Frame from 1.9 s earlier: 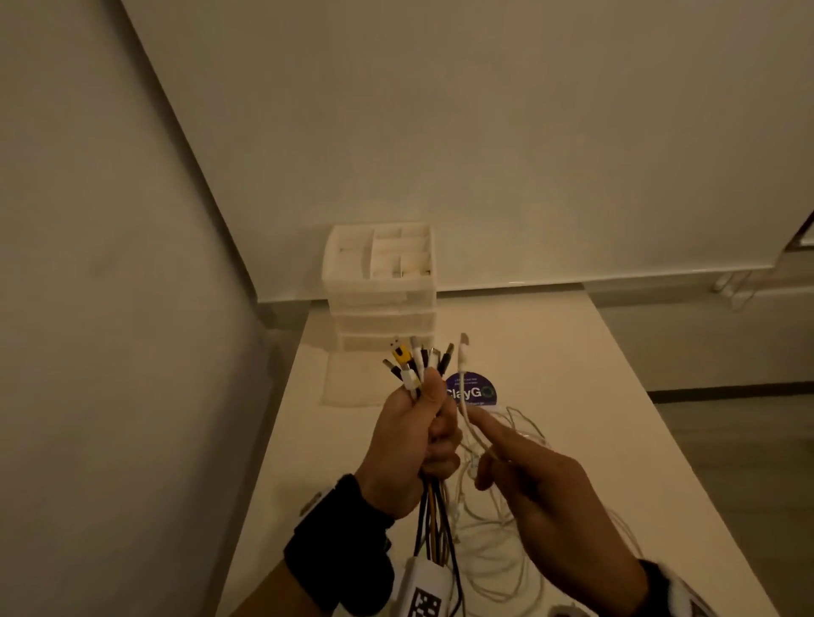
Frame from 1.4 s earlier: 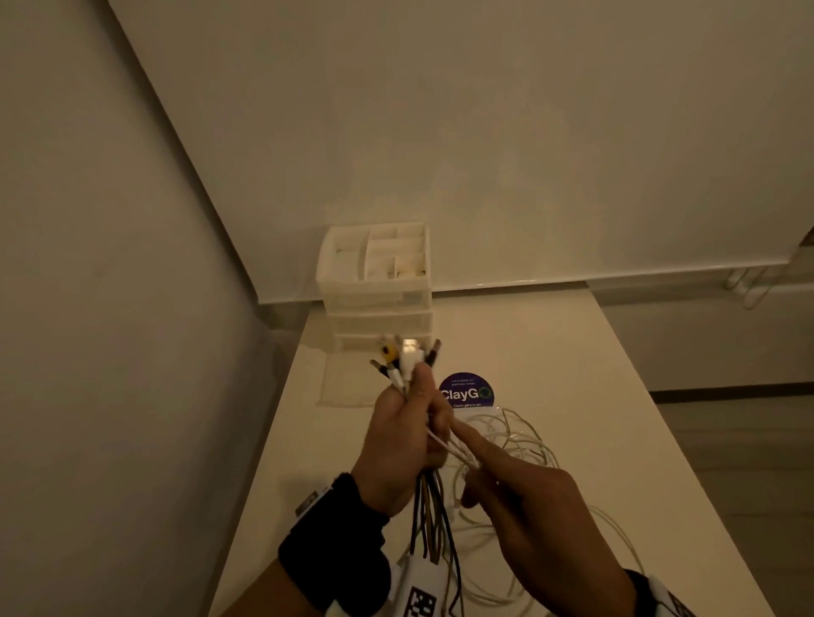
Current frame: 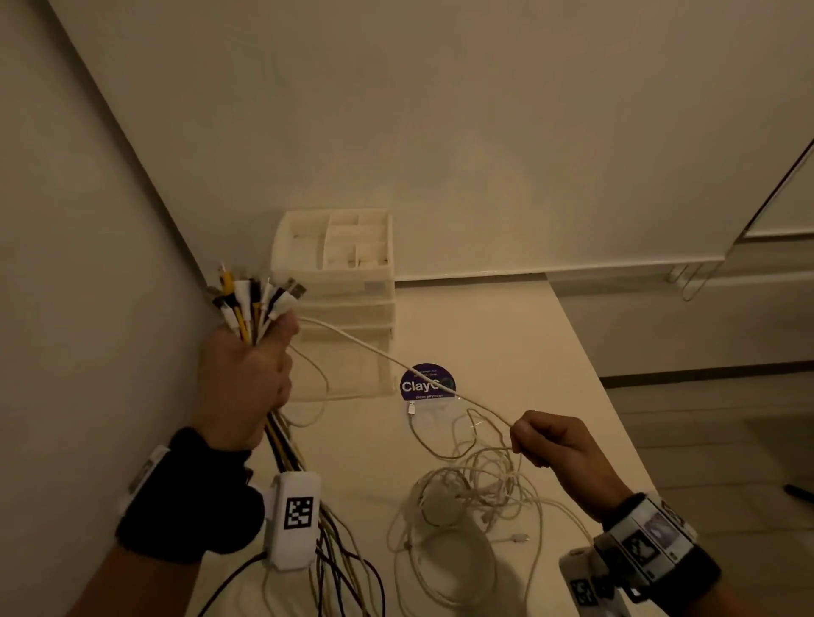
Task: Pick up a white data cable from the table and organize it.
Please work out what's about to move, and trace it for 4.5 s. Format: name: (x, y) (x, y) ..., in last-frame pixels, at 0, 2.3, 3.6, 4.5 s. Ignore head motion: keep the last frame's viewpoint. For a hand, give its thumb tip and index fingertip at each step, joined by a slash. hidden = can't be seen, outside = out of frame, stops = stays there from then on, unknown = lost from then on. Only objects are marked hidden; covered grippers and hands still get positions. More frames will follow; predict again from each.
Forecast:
bundle of mixed-color cables: (265, 388) (235, 493) (251, 535) (341, 459)
white data cable: (439, 385) (308, 607) hidden hidden
left hand: (292, 315)/(291, 347) (250, 399)/(244, 441) (255, 430)/(271, 458) (344, 376)/(348, 404)
right hand: (519, 424)/(524, 458) outside/(461, 553) outside (516, 468)/(515, 464)

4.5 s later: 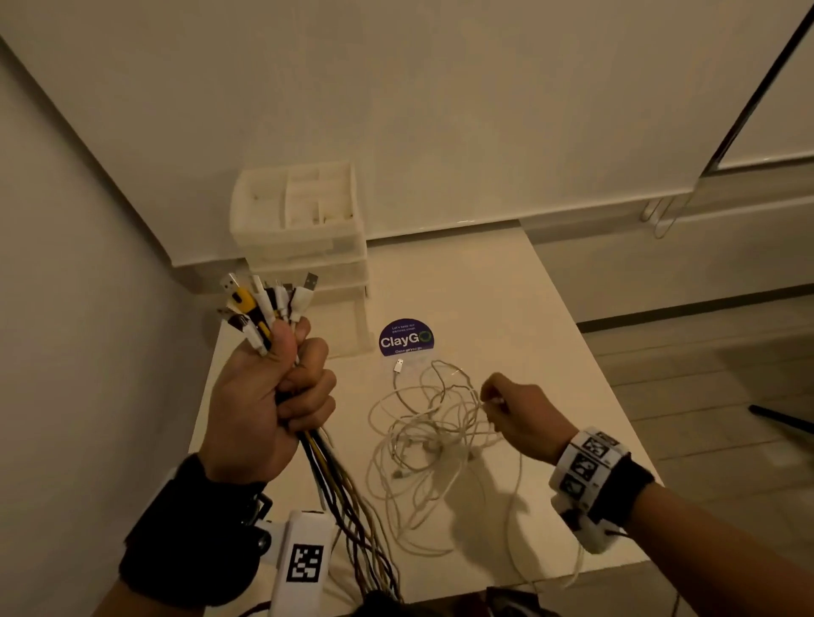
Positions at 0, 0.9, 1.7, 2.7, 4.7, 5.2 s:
bundle of mixed-color cables: (293, 401) (306, 373) (260, 365) (330, 375) (153, 410) (200, 458)
white data cable: (473, 410) (365, 377) (348, 401) (410, 392) (272, 502) hidden
left hand: (287, 318)/(298, 349) (334, 294)/(333, 334) (192, 269)/(251, 312) (371, 330)/(372, 352) (177, 330)/(192, 349) (253, 368)/(206, 444)
right hand: (487, 405)/(486, 402) (336, 305)/(342, 315) (386, 418)/(382, 447) (401, 325)/(410, 367) unknown

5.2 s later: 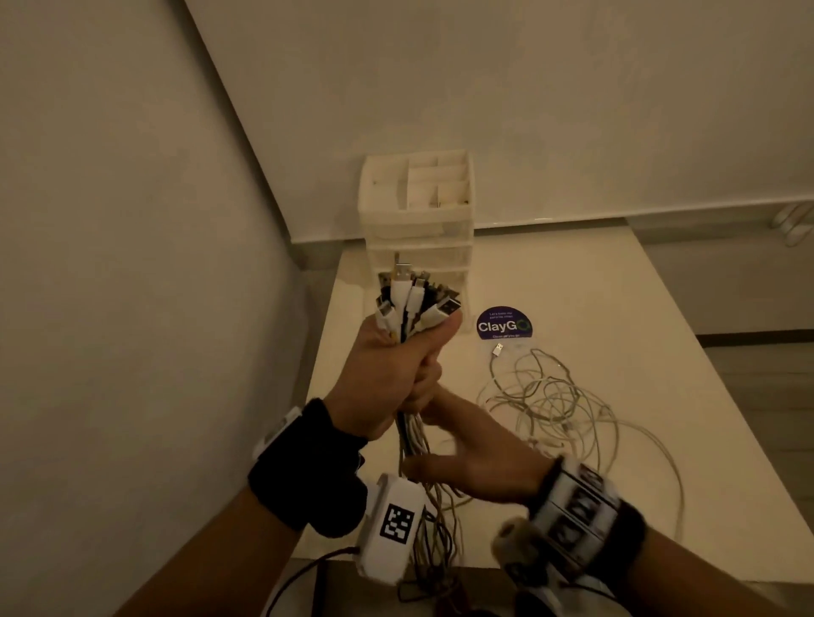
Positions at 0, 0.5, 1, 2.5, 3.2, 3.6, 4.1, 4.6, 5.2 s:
bundle of mixed-color cables: (410, 375) (330, 401) (347, 389) (437, 342) (461, 350) (421, 327) (466, 343) (425, 335) (406, 326)
white data cable: hidden hidden hidden (506, 349) (496, 353) (480, 350) (527, 367) (508, 325) (494, 307)
left hand: (450, 308)/(420, 363) (367, 313)/(324, 374) (379, 294)/(338, 357) (445, 272)/(444, 298) (494, 276)/(488, 322) (397, 239)/(421, 273) (524, 326)/(521, 330) (465, 280)/(458, 307) (442, 267)/(438, 265)
right hand: (400, 455)/(390, 392) (379, 553)/(411, 563) (420, 566)/(425, 549) (544, 275)/(539, 328) (486, 329)/(496, 317) (495, 363)/(485, 372) (541, 356)/(568, 386) (532, 336)/(519, 360) (545, 316)/(552, 339)

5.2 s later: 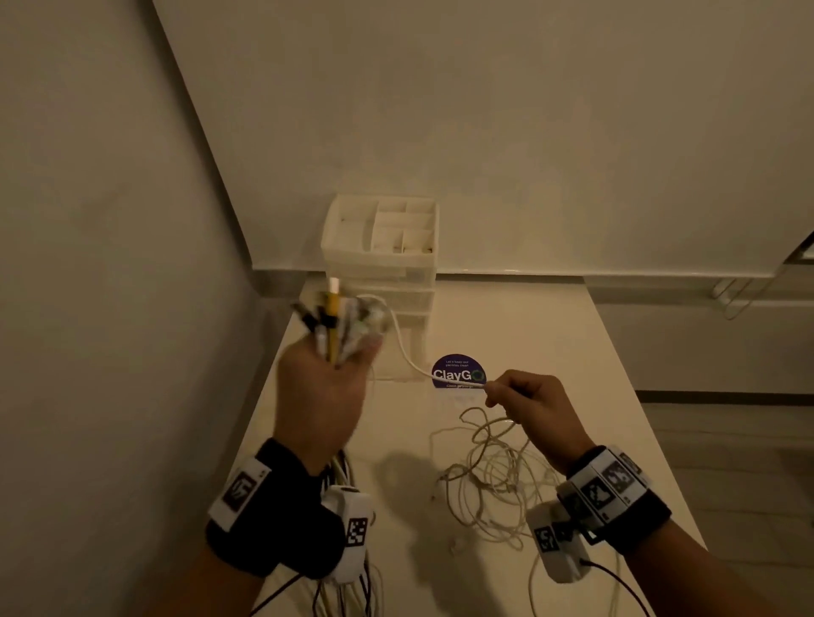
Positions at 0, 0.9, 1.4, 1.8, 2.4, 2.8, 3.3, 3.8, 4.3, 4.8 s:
bundle of mixed-color cables: (333, 394) (285, 363) (284, 387) (257, 409) (304, 445) (317, 477) (359, 461) (434, 426) (442, 414) (392, 380)
white data cable: (432, 375) (407, 340) (424, 341) (336, 448) outside outside hidden hidden hidden hidden
white data cable: hidden hidden hidden (478, 523) (478, 523) (474, 522) (499, 487) (491, 432) (480, 436) (459, 416)
left hand: (379, 333)/(373, 333) (298, 282)/(304, 307) (305, 313)/(304, 342) (277, 321)/(287, 340) (330, 367)/(308, 392) (339, 395)/(343, 413) (369, 369)/(382, 393) (461, 354)/(453, 400) (487, 338)/(467, 387) (376, 281)/(391, 327)
right hand: (486, 384)/(491, 409) (496, 396)/(489, 406) (534, 383)/(524, 380) unknown

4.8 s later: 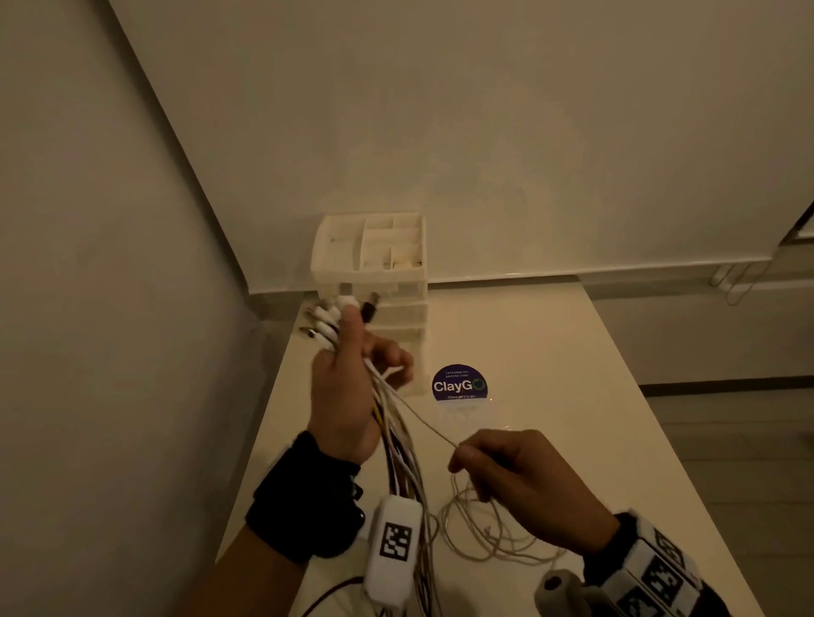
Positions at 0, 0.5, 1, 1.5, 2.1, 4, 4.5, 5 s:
bundle of mixed-color cables: (375, 407) (421, 405) (347, 381) (431, 407) (301, 388) (318, 451) (344, 473) (340, 513)
white data cable: (445, 439) (487, 401) (471, 386) (475, 410) (442, 391) (415, 607) (408, 603) hidden
left hand: (352, 307)/(371, 352) (476, 377)/(474, 385) (366, 316)/(372, 345) (475, 382)/(480, 368) (316, 314)/(318, 343) (373, 387)/(331, 418) (390, 419)/(341, 434) (399, 439)/(356, 483)
right hand: (462, 448)/(453, 473) (499, 390)/(532, 426) (515, 414)/(516, 452) (507, 404)/(518, 438) (525, 436)/(524, 469) unknown

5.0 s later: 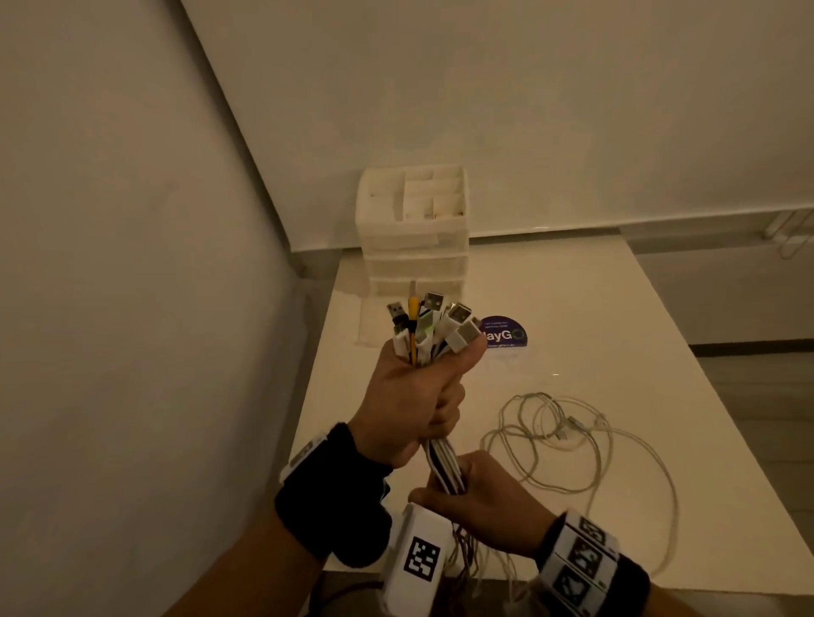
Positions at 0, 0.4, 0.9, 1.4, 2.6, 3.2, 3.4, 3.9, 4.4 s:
bundle of mixed-color cables: (429, 401) (467, 384) (498, 350) (500, 336) (523, 300) (529, 302) (510, 302) (462, 299) (489, 325)
white data cable: (541, 443) (541, 443) (541, 443) (555, 436) (558, 360) (559, 360) (546, 355) (570, 347) (566, 358)
left hand: (478, 340)/(442, 375) (527, 307)/(483, 347) (549, 262)/(499, 309) (529, 253)/(493, 286) (557, 242)/(551, 268) (541, 241)/(555, 284) (500, 233)/(517, 274) (516, 258)/(501, 267) (524, 283)/(537, 275)
right hand: (409, 491)/(444, 520) (447, 514)/(470, 544) (491, 530)/(529, 561) (599, 441)/(600, 438) (522, 302)/(534, 304) (528, 299)/(543, 303) (531, 309)/(548, 306) (583, 332)/(602, 370) (567, 314)/(561, 342)

